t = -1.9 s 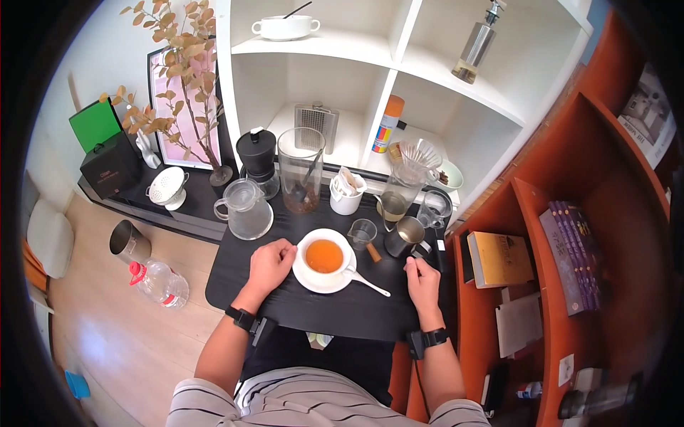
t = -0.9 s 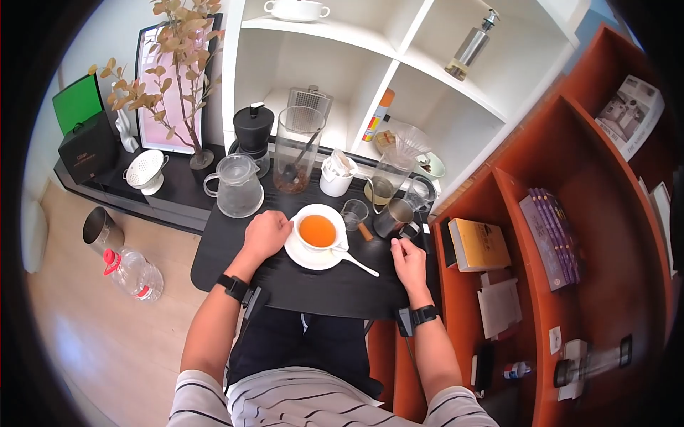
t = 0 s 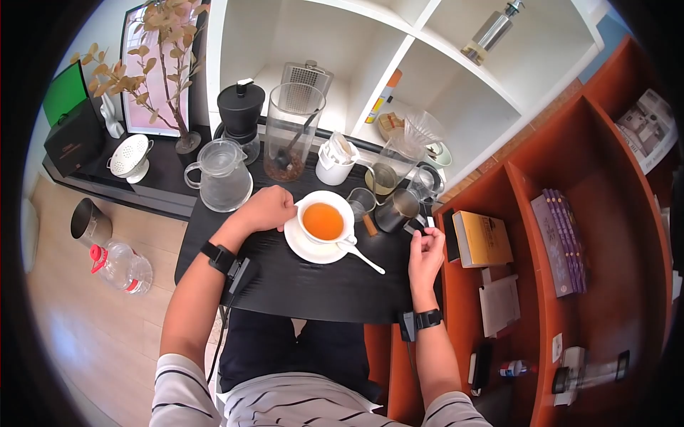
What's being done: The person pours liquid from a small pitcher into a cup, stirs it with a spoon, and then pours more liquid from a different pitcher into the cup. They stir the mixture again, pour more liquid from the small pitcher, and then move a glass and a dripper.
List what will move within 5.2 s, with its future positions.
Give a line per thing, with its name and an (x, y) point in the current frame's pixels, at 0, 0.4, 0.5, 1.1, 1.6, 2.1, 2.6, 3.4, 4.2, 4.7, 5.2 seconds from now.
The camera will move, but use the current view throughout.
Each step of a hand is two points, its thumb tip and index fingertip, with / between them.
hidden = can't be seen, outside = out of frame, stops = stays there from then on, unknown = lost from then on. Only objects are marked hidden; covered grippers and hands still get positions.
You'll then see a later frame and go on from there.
small white spoon: (364, 258) (364, 258) (364, 258) (364, 258) (364, 258) (364, 258) (364, 257) (341, 212) (334, 208) (352, 205) (347, 202)
right hand: (415, 231)/(425, 230) (413, 229)/(424, 221) (415, 226)/(426, 215) (420, 220)/(425, 217) (390, 236)/(397, 235) (378, 226)/(387, 227) (370, 263)/(373, 258) (351, 196)/(350, 196) (356, 199)/(350, 197) stops

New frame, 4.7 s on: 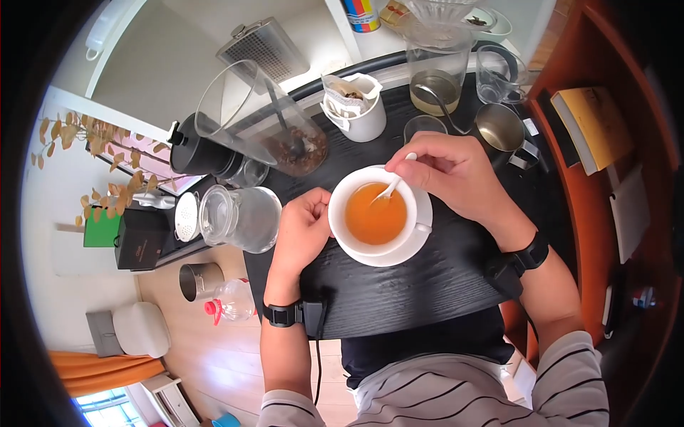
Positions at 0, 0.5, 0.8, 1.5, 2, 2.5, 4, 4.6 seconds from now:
small white spoon: (392, 185) (381, 188) (400, 203) (386, 213) (401, 208) (401, 205) (376, 199) (375, 201)
right hand: (398, 171)/(390, 171) (396, 179)/(389, 174) (400, 180)/(392, 179) (394, 196)/(390, 193) (397, 190)/(395, 188) (396, 188)/(394, 183) (390, 200)/(388, 193) (389, 201)/(386, 194)

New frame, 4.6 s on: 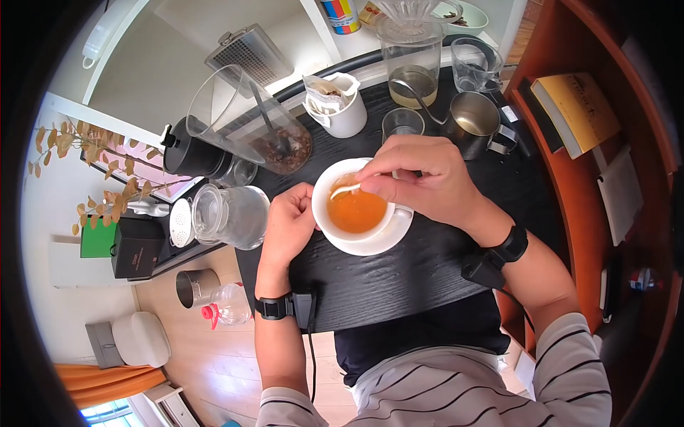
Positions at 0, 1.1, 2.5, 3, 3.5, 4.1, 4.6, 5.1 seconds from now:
small white spoon: (354, 188) (353, 192) (373, 188) (354, 193) (374, 185) (370, 182) (356, 176) (352, 192)

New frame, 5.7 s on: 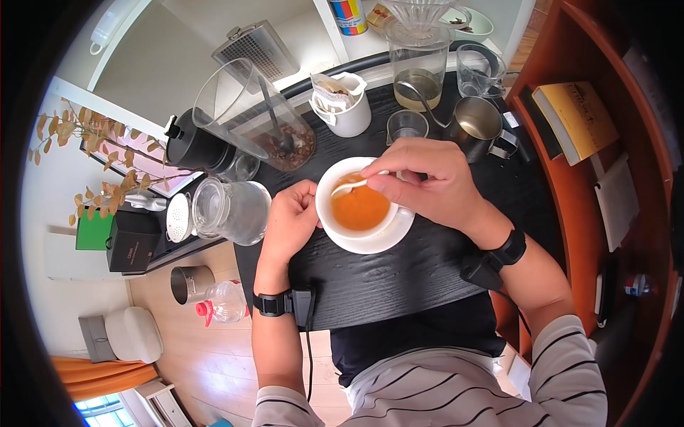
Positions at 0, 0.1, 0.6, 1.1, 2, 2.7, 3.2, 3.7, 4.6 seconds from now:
small white spoon: (358, 184) (364, 174) (361, 179) (358, 192) (385, 186) (374, 198) (379, 189) (374, 180) (360, 198)
right hand: (373, 184)/(372, 180) (375, 176)/(374, 171) (373, 179)/(373, 173) (371, 188)/(372, 182) (383, 168)/(386, 164) (378, 182)/(378, 176) (380, 175)/(381, 167) (380, 172)/(380, 167) (374, 185)/(374, 182)

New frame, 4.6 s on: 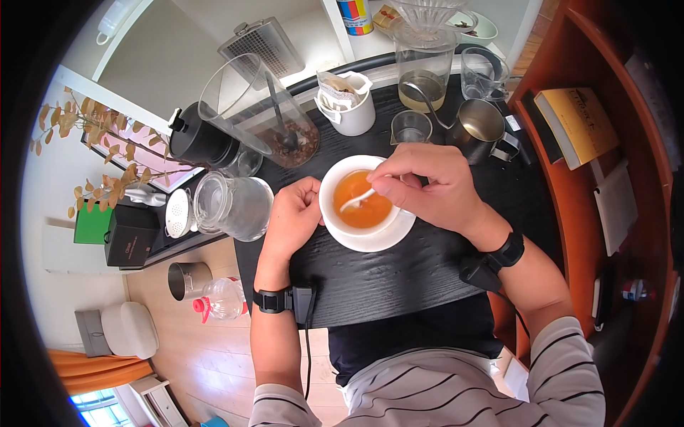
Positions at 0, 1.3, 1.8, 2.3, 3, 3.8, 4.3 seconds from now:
small white spoon: (364, 195) (365, 177) (361, 183) (362, 194) (360, 187) (383, 181) (371, 173)
right hand: (379, 183)/(379, 179) (378, 179)/(378, 171) (376, 183)/(377, 175) (376, 186)/(375, 180) (376, 184)/(376, 179) (384, 167)/(388, 164) (382, 170)/(386, 165)

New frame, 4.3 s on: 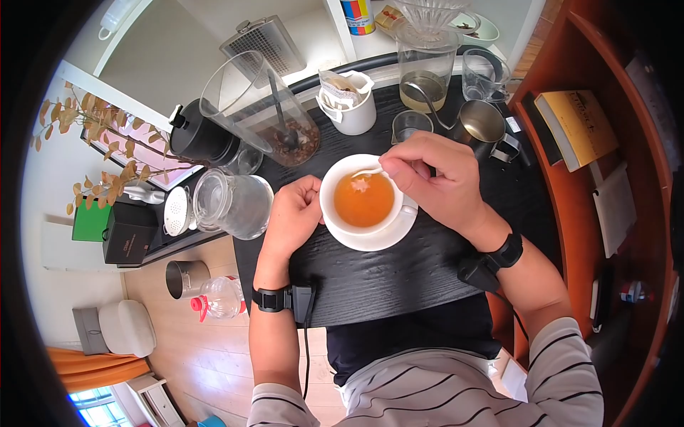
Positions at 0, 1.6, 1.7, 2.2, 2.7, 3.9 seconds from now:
small white spoon: (373, 172) (366, 193) (368, 184) (364, 192) stops
right hand: (384, 169)/(387, 164) (376, 185)/(379, 180) (378, 180)/(380, 175) (377, 185)/(379, 179) (380, 178)/(384, 173) (378, 180)/(381, 174)

